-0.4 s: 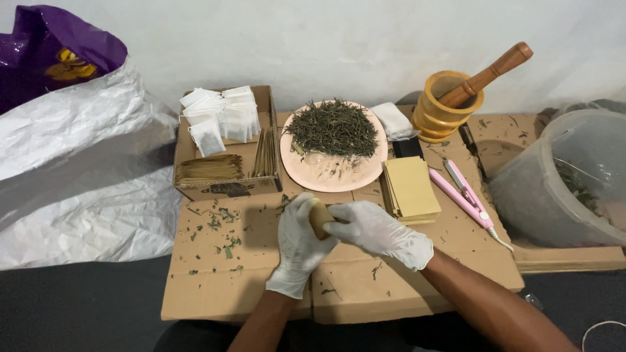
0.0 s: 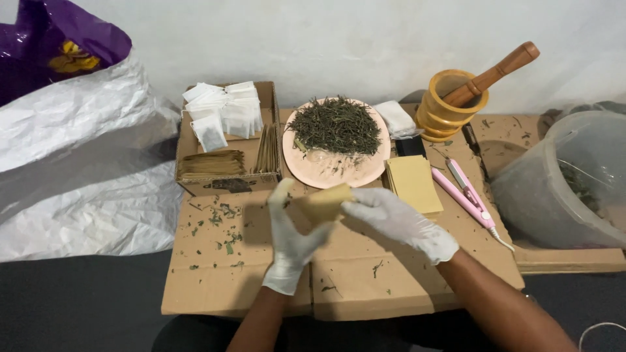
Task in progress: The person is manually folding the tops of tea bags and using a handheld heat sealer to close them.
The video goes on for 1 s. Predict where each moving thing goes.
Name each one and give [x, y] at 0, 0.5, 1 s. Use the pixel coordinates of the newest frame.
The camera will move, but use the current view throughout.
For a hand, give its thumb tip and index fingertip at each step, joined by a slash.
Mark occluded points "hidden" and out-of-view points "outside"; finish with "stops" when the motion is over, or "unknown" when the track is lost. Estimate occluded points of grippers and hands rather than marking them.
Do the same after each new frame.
brown kraft paper pouch: [325, 203] [337, 207] [338, 216]
left hand: [331, 216]/[290, 177] [315, 206]/[327, 202] [333, 219]/[339, 219]
right hand: [338, 208]/[324, 206] [360, 219]/[344, 218] [355, 232]/[333, 230]

